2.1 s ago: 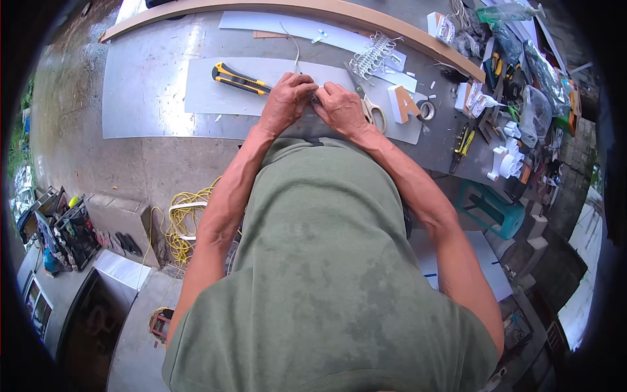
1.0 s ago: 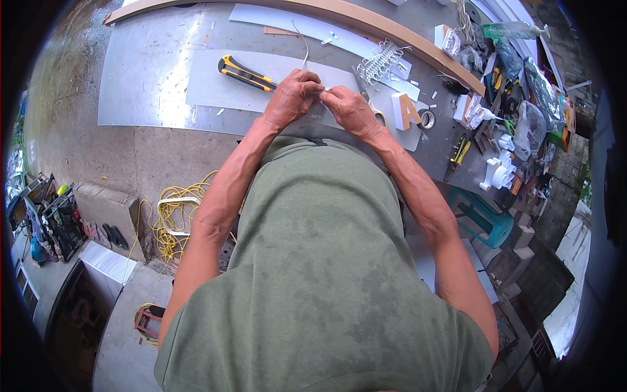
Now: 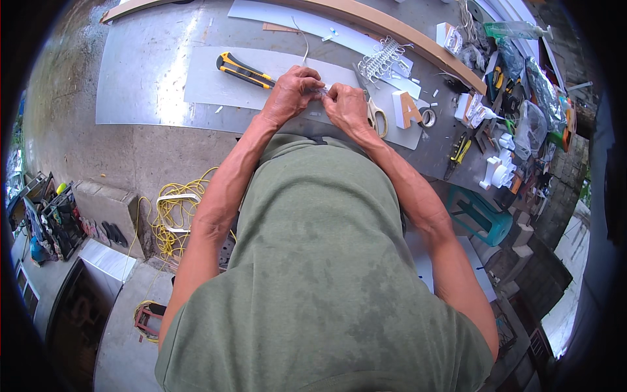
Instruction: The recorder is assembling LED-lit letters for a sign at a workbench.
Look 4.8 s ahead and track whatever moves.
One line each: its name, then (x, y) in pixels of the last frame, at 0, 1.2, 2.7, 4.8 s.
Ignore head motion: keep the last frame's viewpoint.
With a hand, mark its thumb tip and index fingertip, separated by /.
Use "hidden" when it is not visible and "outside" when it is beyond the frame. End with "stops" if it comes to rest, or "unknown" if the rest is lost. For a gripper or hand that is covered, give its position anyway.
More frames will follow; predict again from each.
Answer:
flat letter A plate with LEDs: (319, 100) (319, 101) (332, 95) (508, 129)
tan and white letter A shell: (407, 110) (407, 110) (407, 110) (502, 123)
left hand: (318, 96)/(322, 85) (320, 96)/(322, 85) (298, 95)/(297, 90) unknown
right hand: (324, 96)/(331, 99) (326, 102)/(327, 99) (344, 114)/(348, 87) (500, 127)/(509, 135)

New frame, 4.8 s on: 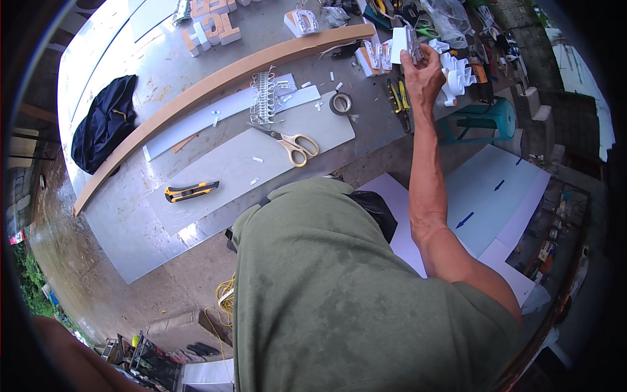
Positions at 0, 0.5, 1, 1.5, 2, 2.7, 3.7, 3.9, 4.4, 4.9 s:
long tan bar: (211, 85) (211, 85) (211, 85) (211, 85) (211, 85) (211, 85) (211, 85) (211, 85) (212, 94) (217, 99)
flat letter A plate with LEDs: (412, 44) (365, 85) (388, 103) (383, 108) (379, 108) (390, 109) stops
tan and white letter A shell: (402, 45) (355, 87) (378, 106) (378, 109) (376, 109) hidden (383, 110) stops
right hand: (404, 50)/(420, 47) (358, 94)/(371, 82) (380, 111)/(394, 103) (378, 119)/(391, 107) (376, 123)/(390, 108) (357, 89)/(355, 78) (290, 102)/(282, 93) (293, 88)/(285, 76) (279, 66)/(263, 53) (269, 68)/(263, 64)

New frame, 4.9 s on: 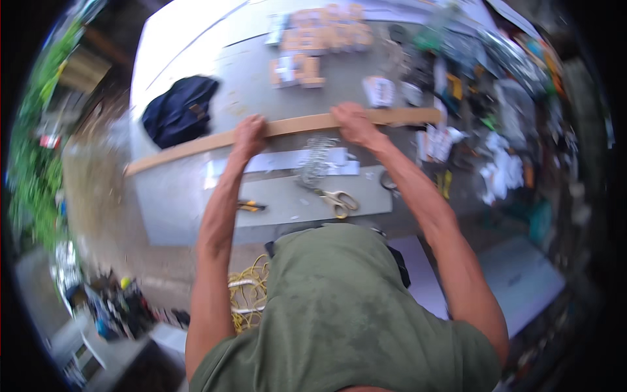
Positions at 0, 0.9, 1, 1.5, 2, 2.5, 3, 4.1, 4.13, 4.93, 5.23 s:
long tan bar: (289, 125) (283, 133) (284, 130) (281, 108) (274, 100) (294, 125) (307, 155) (331, 207) (337, 209) (387, 245) (373, 244)
left hand: (259, 134)/(262, 128) (238, 147)/(241, 135) (235, 145)/(239, 131) (230, 139)/(214, 120) (169, 168)/(193, 140) (149, 173)/(153, 154) (145, 187)/(154, 154) (97, 157)/(104, 157) (95, 162)/(102, 164) (210, 1)/(230, 21) outside
right hand: (341, 123)/(338, 118) (321, 135)/(315, 121) (318, 131)/(312, 118) (309, 112)/(303, 103) (294, 115)/(291, 104) (283, 158)/(276, 149) (357, 214)/(355, 201) (400, 276)/(411, 269) (402, 278)/(414, 271) (410, 315)/(426, 316) (393, 317)/(411, 315)

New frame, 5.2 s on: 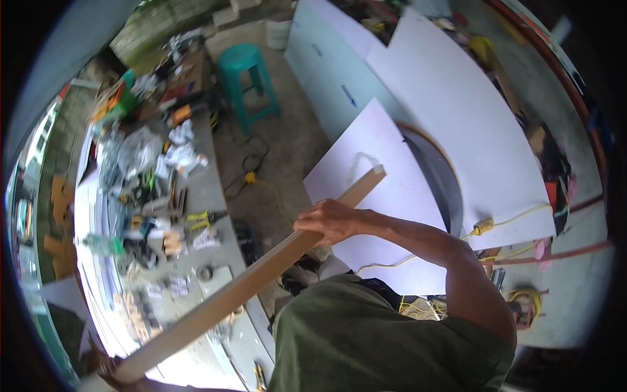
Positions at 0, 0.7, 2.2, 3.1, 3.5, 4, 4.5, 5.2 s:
long tan bar: (266, 269) (177, 362) (194, 351) (189, 369) (134, 334) (132, 314) (157, 309) (160, 306)
left hand: (103, 373)/(104, 368) (106, 376)/(111, 371) (124, 380)/(127, 375) outside outside (170, 391)/(168, 384) (185, 364)/(184, 361) (177, 356)/(177, 352)
right hand: (313, 246)/(300, 231) (325, 277)/(316, 263) (327, 281)/(319, 266) (262, 234)/(240, 230) (133, 205)/(117, 207) (119, 202)/(109, 209) (136, 206)/(129, 214) (142, 204)/(134, 211)

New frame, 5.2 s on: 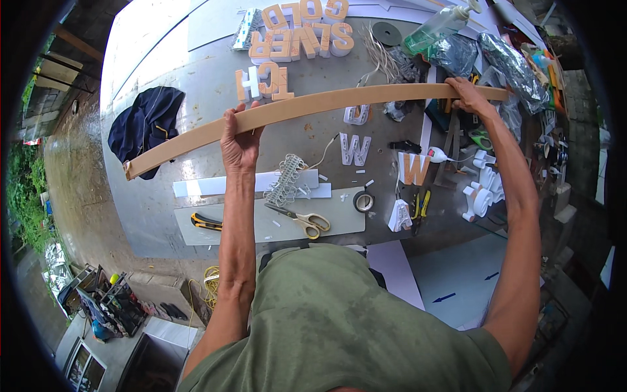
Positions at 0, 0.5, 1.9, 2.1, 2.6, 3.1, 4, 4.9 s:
long tan bar: (318, 102) (324, 103) (306, 97) (305, 92) (318, 106) stops
letter D with LEDs: (357, 114) (357, 114) (391, 146) (389, 143) (389, 147) stops
left hand: (226, 114)/(233, 111) (219, 105)/(230, 103) (249, 93)/(254, 91) (251, 86)/(256, 88) (256, 106)/(265, 117) (244, 205)/(246, 204) (284, 200)/(283, 192) (331, 224)/(330, 219)
right hand: (456, 100)/(451, 83) (338, 127)/(368, 104) (381, 149)/(410, 137) (381, 147)/(411, 135) (378, 153)/(409, 139) (362, 183)/(363, 172) (432, 208)/(436, 201) (402, 178)/(430, 161)

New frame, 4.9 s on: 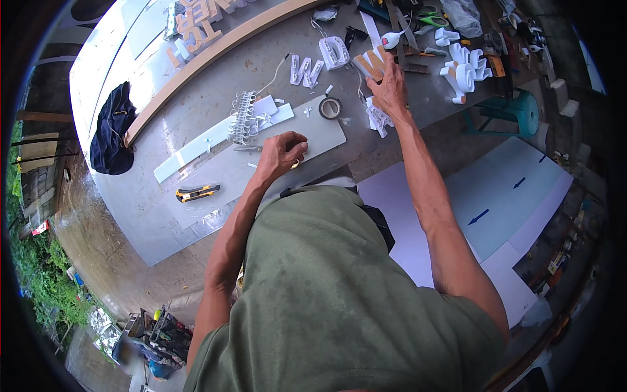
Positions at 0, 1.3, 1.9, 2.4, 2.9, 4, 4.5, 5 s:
tan and white letter W shell: (373, 64) (374, 64) (373, 64) (379, 64) (392, 67) (378, 78) (304, 76) (204, 104)
flat letter W plate with LEDs: (306, 72) (306, 72) (306, 72) (306, 72) (306, 72) (308, 76) (202, 101) (154, 148)
left hand: (306, 145)/(305, 142) (337, 158)/(339, 154) (335, 157)/(336, 153) (338, 167)/(338, 163) (335, 167)/(335, 165) (294, 68)/(289, 69) (177, 117)/(187, 119) (134, 158)/(142, 155)
right hand: (368, 80)/(387, 52) (379, 92)/(399, 71) (368, 74)/(385, 52) (375, 70)/(392, 55) (405, 68)/(393, 66) (378, 88)/(390, 73) (311, 86)/(319, 62) (207, 119)/(211, 88)

